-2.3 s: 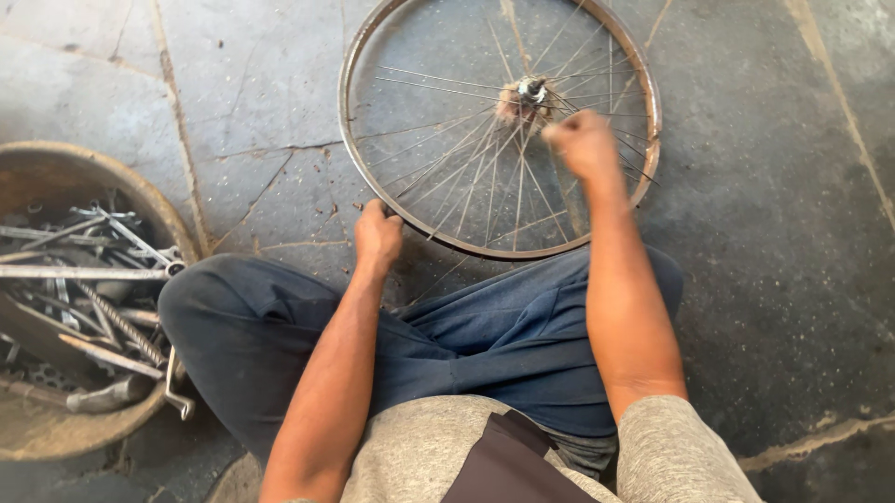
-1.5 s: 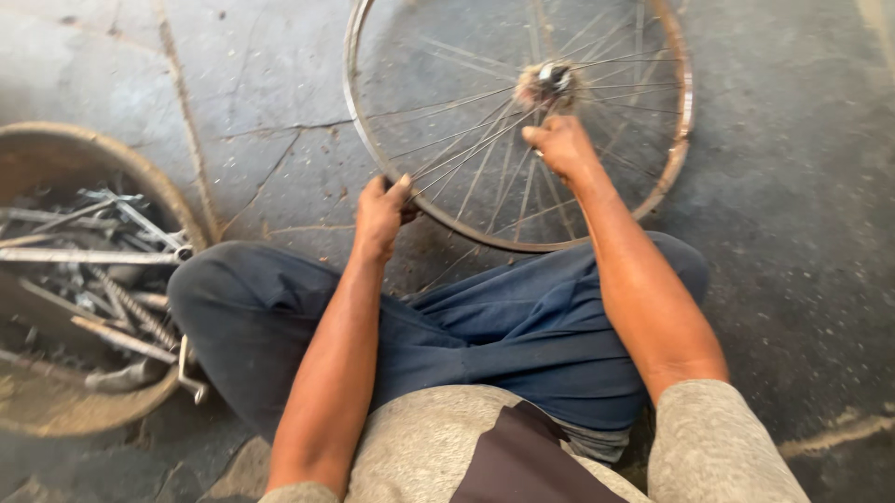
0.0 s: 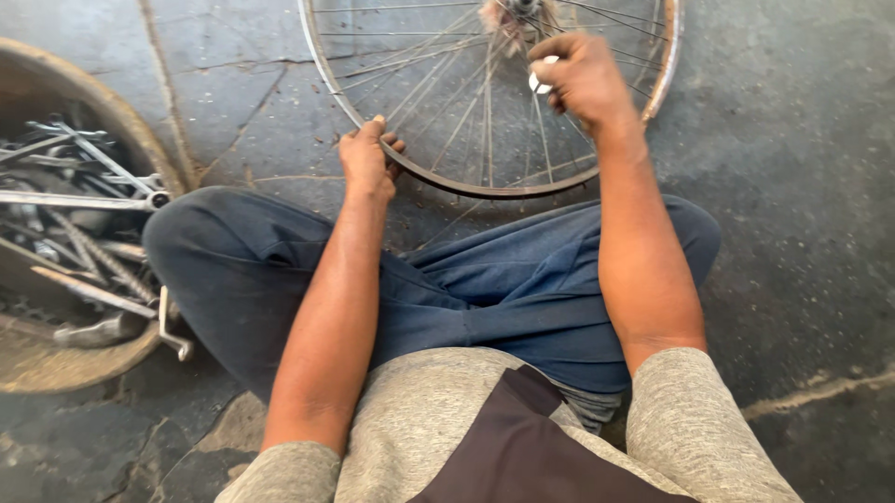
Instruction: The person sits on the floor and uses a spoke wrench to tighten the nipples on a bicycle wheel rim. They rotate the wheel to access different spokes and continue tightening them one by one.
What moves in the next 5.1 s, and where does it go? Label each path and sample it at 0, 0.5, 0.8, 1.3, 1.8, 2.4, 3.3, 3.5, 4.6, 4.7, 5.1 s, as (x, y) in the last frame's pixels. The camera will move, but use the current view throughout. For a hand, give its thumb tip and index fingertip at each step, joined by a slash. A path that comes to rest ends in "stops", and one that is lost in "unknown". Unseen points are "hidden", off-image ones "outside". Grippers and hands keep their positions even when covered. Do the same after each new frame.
bicycle wheel with spokes: (489, 28) (459, 10) outside (463, 2) (458, 14) outside (331, 0) outside outside outside outside
round metal spoke wrench: (543, 75) (654, 20) (706, 5) (678, 30) (607, 57) (597, 85) (509, 118) (515, 111) (470, 171) (475, 168) (498, 148)
left hand: (378, 117)/(378, 124) (318, 82)/(298, 84) (348, 87)/(287, 83) (426, 130)/(381, 79) (431, 141)/(402, 109) (380, 110)/(366, 107) (443, 167)/(367, 87) (441, 160)/(384, 95) (424, 131)/(456, 91) (433, 150)/(458, 119) (455, 108)/(441, 93)
right hand: (537, 70)/(533, 60) (671, 1)/(666, 5) outside (685, 26)/(685, 13) (611, 46)/(606, 39) (599, 74)/(593, 70) (496, 84)/(502, 106) (503, 75)/(509, 99) (462, 157)/(472, 177) (465, 157)/(473, 174) (501, 137)/(494, 132)

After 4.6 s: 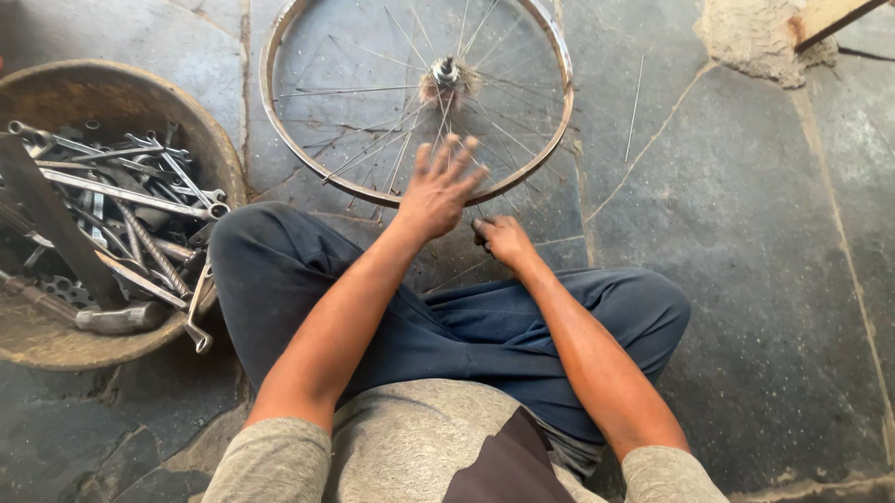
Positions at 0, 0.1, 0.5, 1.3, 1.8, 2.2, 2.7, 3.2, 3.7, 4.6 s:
bicycle wheel with spokes: (418, 81) (418, 85) (405, 59) (404, 73) (405, 69) (406, 70) (406, 65) (412, 53) (413, 51) (413, 59)
round metal spoke wrench: (481, 233) (486, 231) (509, 216) (502, 187) (500, 178) (506, 181) (507, 175) (512, 172) (515, 175) (501, 188)
left hand: (454, 191)/(484, 165) (457, 208)/(480, 189) (479, 179)/(470, 167) (481, 166)/(473, 151) (483, 161)/(473, 146) (485, 161)/(476, 145) (487, 158)/(479, 142) (501, 174)/(508, 170) (507, 172)/(512, 166) (494, 189)/(501, 183)
right hand: (477, 221)/(482, 240) (479, 220)/(484, 237) (512, 208)/(506, 203) (505, 189)/(499, 182) (504, 174)/(496, 166) (508, 179)/(502, 170) (501, 181)/(520, 143) (509, 185)/(527, 136) (530, 159)/(505, 192) (500, 176)/(499, 193)

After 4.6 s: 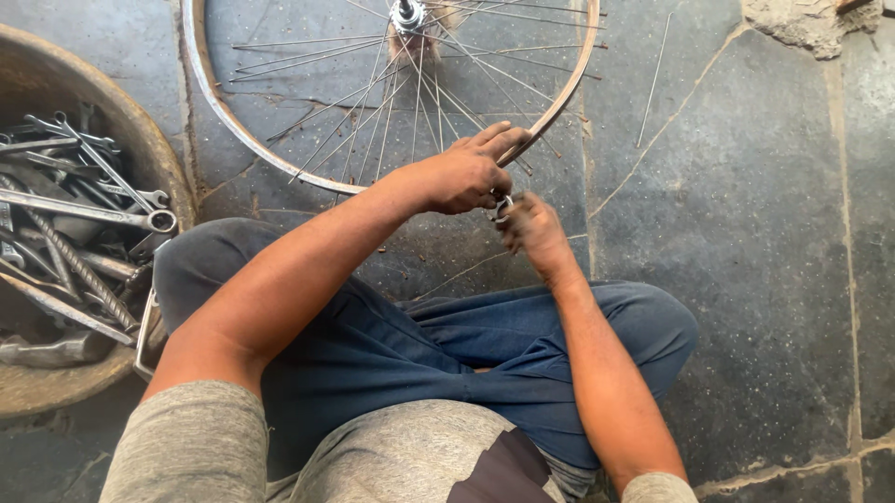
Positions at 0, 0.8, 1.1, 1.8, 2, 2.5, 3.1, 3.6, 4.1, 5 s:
bicycle wheel with spokes: (394, 39) (399, 43) (417, 41) (415, 39) (392, 37) (363, 61) (364, 52) (375, 45) (380, 56) (376, 54)
round metal spoke wrench: (502, 208) (498, 224) (518, 214) (519, 217) (522, 209) (514, 229) (498, 222) (500, 205) (503, 205) (508, 203)
left hand: (493, 209)/(501, 200) (488, 217)/(503, 207) (512, 211)/(521, 202) (502, 212)/(526, 197) (490, 200)/(518, 183) (459, 218)/(475, 195) (447, 202)/(458, 191) (490, 201)/(487, 190) (507, 225)/(502, 219) (499, 207)/(500, 196)
right hand: (502, 196)/(499, 210) (515, 205)/(493, 224) (539, 194)/(517, 205) (537, 202)/(519, 215) (515, 207)/(528, 204) (507, 225)/(504, 224) (502, 208)/(492, 209) (500, 208)/(484, 193) (514, 230)/(506, 202) (510, 212)/(510, 190)

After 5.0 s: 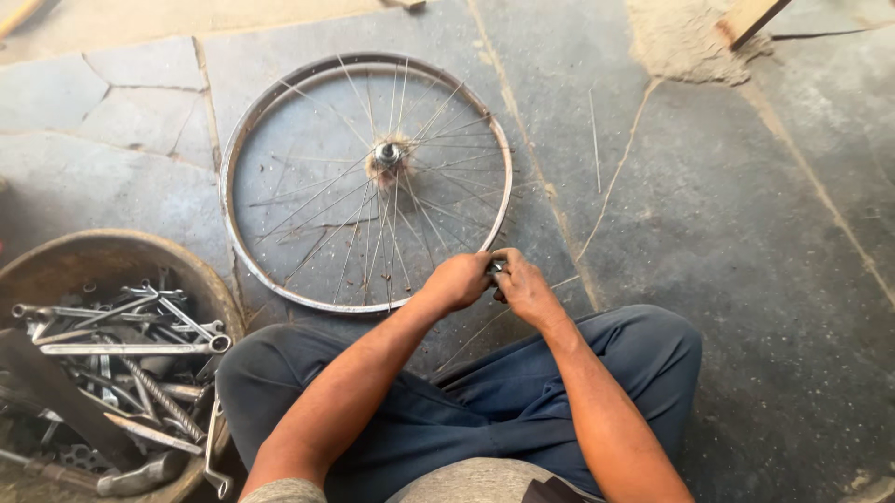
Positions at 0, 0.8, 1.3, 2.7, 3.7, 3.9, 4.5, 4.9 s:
bicycle wheel with spokes: (366, 182) (368, 177) (371, 175) (374, 170) (372, 158) stops
round metal spoke wrench: (496, 267) (493, 261) (492, 263) (477, 241) hidden hidden hidden (193, 135)
left hand: (490, 272)/(490, 263) (489, 268)/(474, 270) (489, 266)/(493, 272) (482, 244)/(477, 245) (429, 151)/(446, 158) (405, 140)/(434, 149) (378, 126)/(398, 122) (200, 116)/(220, 111)
right hand: (500, 273)/(496, 256) (498, 270)/(496, 245) (497, 267)/(490, 251) (485, 238)/(483, 231) (449, 270)/(452, 268) (444, 291)/(447, 284) (448, 296)/(451, 285) (458, 289)/(462, 279)

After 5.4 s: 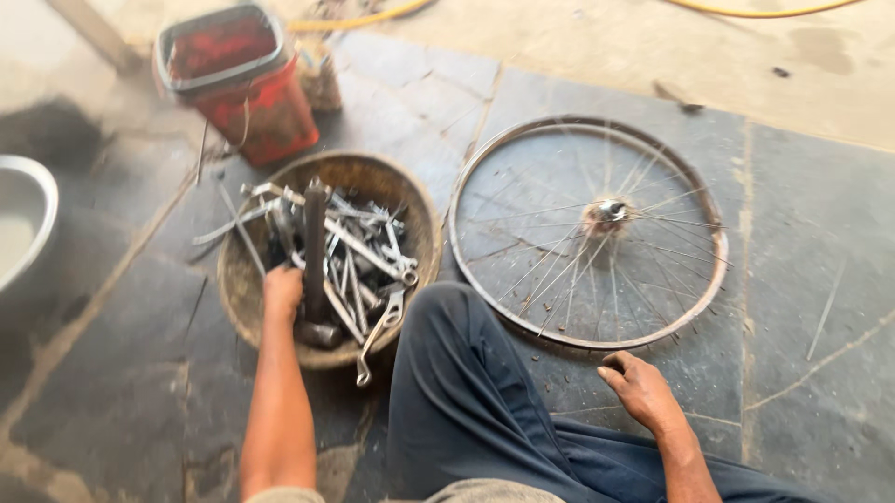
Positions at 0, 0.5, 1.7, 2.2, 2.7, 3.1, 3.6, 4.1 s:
round metal spoke wrench: hidden hidden hidden (585, 358) (575, 273) (587, 293) (607, 312) (602, 317)
metal pliers: hidden hidden (585, 333) (692, 373) (676, 367) (615, 368) (604, 370) (594, 374)
left hand: (300, 264)/(303, 264) (291, 251)/(299, 259) (579, 431)/(578, 390) (618, 380)/(611, 364) (549, 230)/(596, 243) (551, 241)/(618, 264) (605, 285)/(622, 283) (601, 289)/(619, 288)
right hand: (602, 370)/(609, 364) (607, 373)/(612, 369) (679, 357)/(595, 372) (701, 364)/(673, 344) (645, 406)/(638, 359) (623, 425)/(636, 364) (597, 420)/(590, 377) (585, 417)/(579, 373)

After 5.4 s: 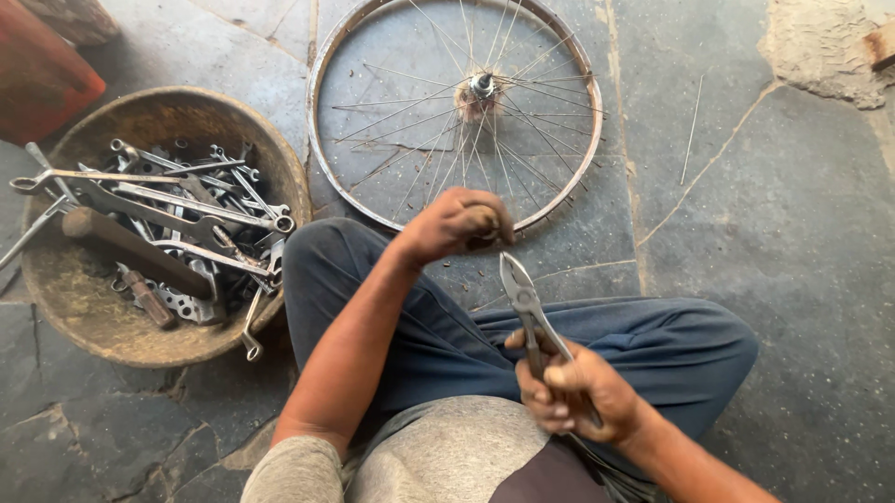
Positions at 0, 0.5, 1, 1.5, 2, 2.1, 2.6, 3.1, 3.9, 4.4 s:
round metal spoke wrench: hidden (467, 194) (492, 201) (496, 207) (493, 183) (493, 179) (490, 153) (487, 212) (504, 229) (497, 195)
metal pliers: (537, 324) (505, 269) (493, 261) (508, 278) (562, 339) (556, 348) (572, 217) (546, 245) (528, 246) (521, 213)
left hand: (493, 220)/(506, 236) (455, 161)/(496, 188) (482, 180)/(505, 191) (513, 210)/(511, 203) (508, 368)/(505, 328) (491, 408)/(490, 363) (511, 165)/(510, 152) (476, 183)/(495, 205) (498, 200)/(511, 228) (497, 184)/(511, 206)
right hand: (553, 370)/(508, 343) (508, 331)/(497, 267) (498, 321)/(481, 263) (511, 317)/(474, 297) (556, 360)/(520, 354) (550, 341)/(523, 340) (580, 265)/(587, 248) (537, 298)/(527, 258) (533, 290)/(545, 244) (519, 254)/(543, 220)

